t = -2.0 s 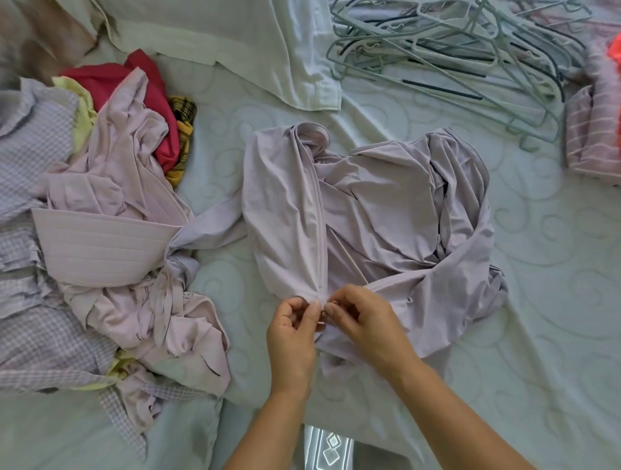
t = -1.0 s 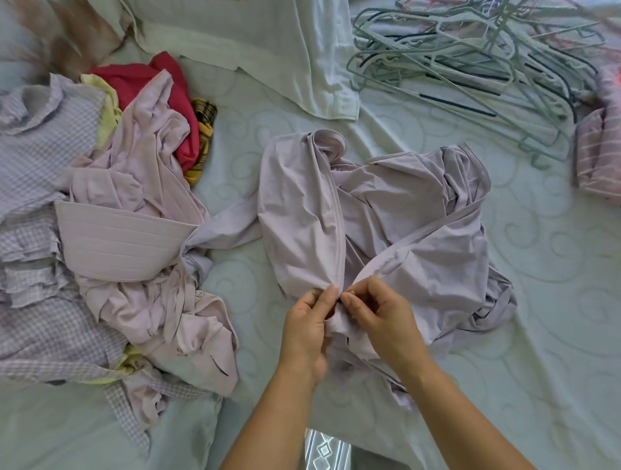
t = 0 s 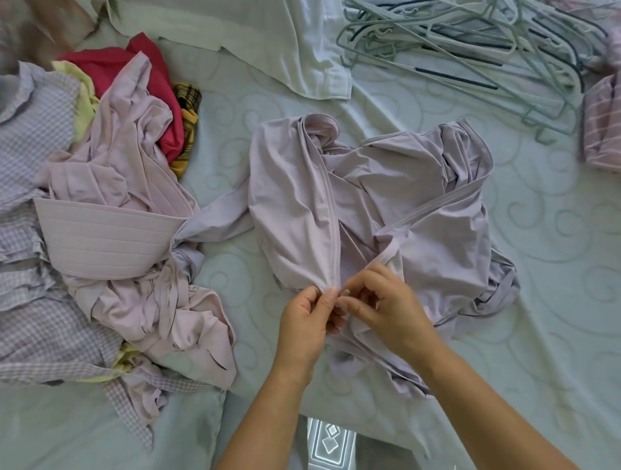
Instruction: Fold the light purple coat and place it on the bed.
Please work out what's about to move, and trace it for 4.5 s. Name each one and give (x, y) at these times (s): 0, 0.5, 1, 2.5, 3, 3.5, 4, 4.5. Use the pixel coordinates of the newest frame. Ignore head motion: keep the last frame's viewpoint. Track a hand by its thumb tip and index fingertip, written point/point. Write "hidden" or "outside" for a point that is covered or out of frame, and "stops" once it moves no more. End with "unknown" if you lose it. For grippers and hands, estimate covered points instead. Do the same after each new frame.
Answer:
light purple hooded zip coat: (374, 233) (375, 228) (376, 234) (382, 283) (379, 291) (404, 379) hidden hidden
left hand: (333, 287)/(344, 300) (338, 292)/(346, 311) (344, 318)/(344, 341) (398, 304)/(367, 315) (301, 201)/(295, 199) (215, 272)/(188, 315) unknown
right hand: (336, 300)/(344, 296) (345, 286)/(351, 292) (388, 222)/(392, 227) (383, 200)/(384, 204) (478, 255)/(485, 261) outside unknown

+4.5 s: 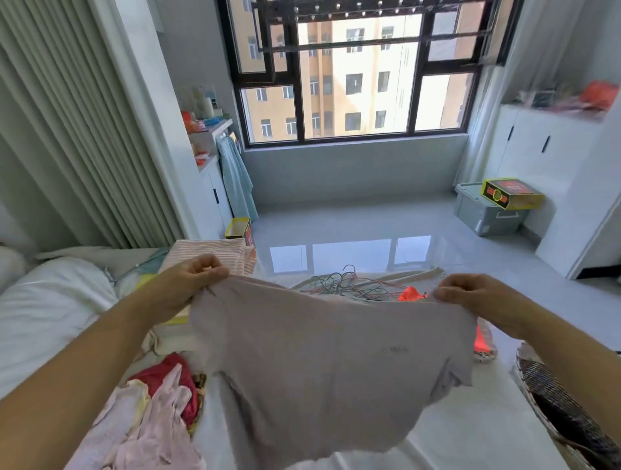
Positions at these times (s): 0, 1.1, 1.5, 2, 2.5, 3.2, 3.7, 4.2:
light purple hooded zip coat: (330, 368) (344, 358) (368, 335) (383, 314) (354, 357) (342, 290) (353, 416) (352, 430)
left hand: (237, 276)/(220, 278) (240, 260)/(229, 277) (243, 232)/(249, 241) (268, 246)/(260, 259) (263, 255)/(254, 266) (274, 279)/(261, 295) outside (330, 432)/(323, 430)
right hand: (433, 292)/(434, 303) (453, 229)/(448, 226) (451, 241)/(455, 245) (475, 250)/(477, 253) (439, 233)/(441, 243) (413, 271)/(425, 285) outside (369, 436)/(374, 437)

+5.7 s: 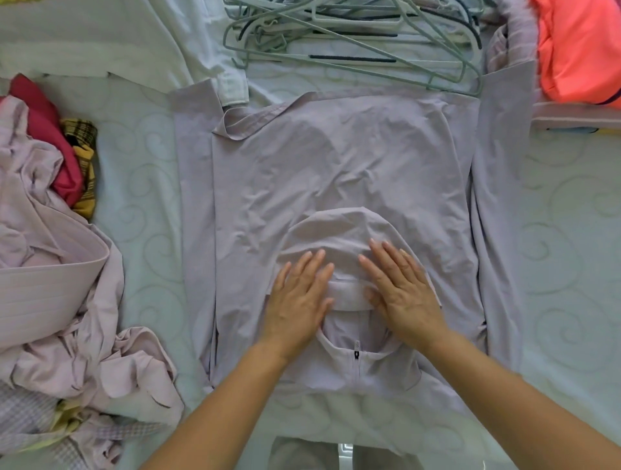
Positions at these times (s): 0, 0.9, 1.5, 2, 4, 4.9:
light purple hooded zip coat: (349, 242) (349, 241) (312, 244) (302, 240) hidden hidden
left hand: (328, 294)/(325, 262) (242, 302)/(232, 294) (232, 335)/(220, 337) (238, 361)/(243, 346) unknown
right hand: (368, 282)/(365, 250) (336, 291)/(341, 271) (219, 150)/(222, 137) (243, 42)/(249, 36) unknown

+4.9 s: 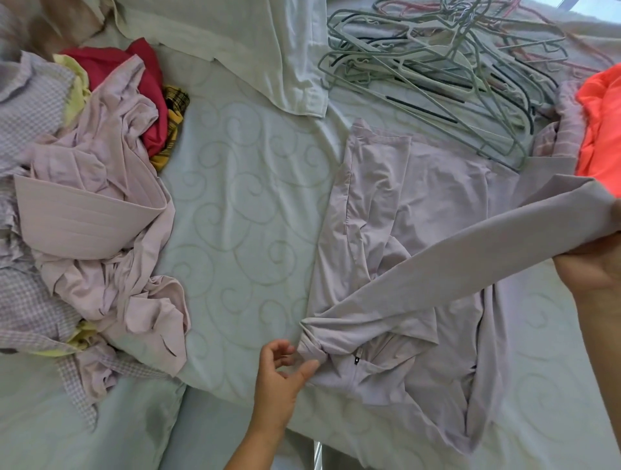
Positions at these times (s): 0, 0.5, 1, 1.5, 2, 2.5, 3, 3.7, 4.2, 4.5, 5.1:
light purple hooded zip coat: hidden hidden hidden (407, 278) (408, 267) (416, 269) (427, 290) (444, 279) (454, 274) (393, 277) (380, 269)

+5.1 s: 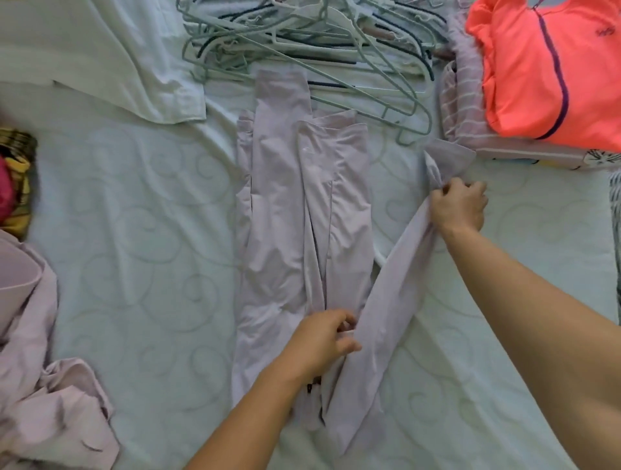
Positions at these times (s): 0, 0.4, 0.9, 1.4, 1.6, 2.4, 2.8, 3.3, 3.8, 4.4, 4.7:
light purple hooded zip coat: (315, 271) (301, 267) (304, 257) (308, 264) (306, 266) (297, 260) (306, 261) (307, 258) (304, 259) (306, 283) (304, 310)
left hand: (359, 336)/(358, 319) (315, 350)/(300, 340) (293, 324)/(289, 322) (285, 316)/(284, 318) (270, 324)/(264, 313) (301, 294)/(291, 303) (276, 286)/(281, 293) (292, 305)/(284, 298) (251, 313)/(232, 305) (256, 377)/(256, 377) (237, 348)/(251, 346)
right hand: (441, 191)/(445, 190) (486, 112)/(465, 107) (369, 225)/(380, 219) (360, 399)/(368, 409) (348, 420)/(367, 426) (384, 101)/(386, 107) (320, 144)/(323, 129) (362, 127)/(367, 127) (346, 215)/(367, 197) (347, 386)/(349, 389) (352, 373)/(362, 333)

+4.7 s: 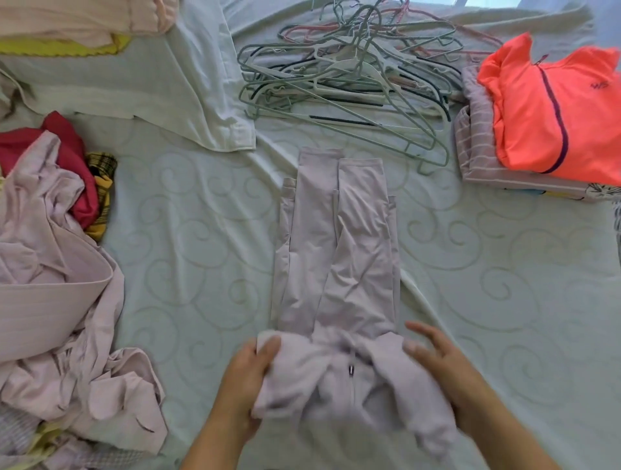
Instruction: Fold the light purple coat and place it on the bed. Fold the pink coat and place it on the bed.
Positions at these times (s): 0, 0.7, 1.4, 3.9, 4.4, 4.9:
light purple hooded zip coat: (342, 310) (338, 216) (337, 286) hidden hidden (489, 104)
pink coat with stiff visor: (53, 310) (53, 310) (53, 310) outside (82, 281) (243, 265)
left hand: (284, 340)/(293, 341) (293, 246)/(285, 251) (310, 297)/(296, 276) (63, 301)/(44, 279) unknown
right hand: (386, 361)/(390, 333) (376, 253)/(389, 256) (363, 316)/(369, 309) (207, 280)/(208, 283) unknown

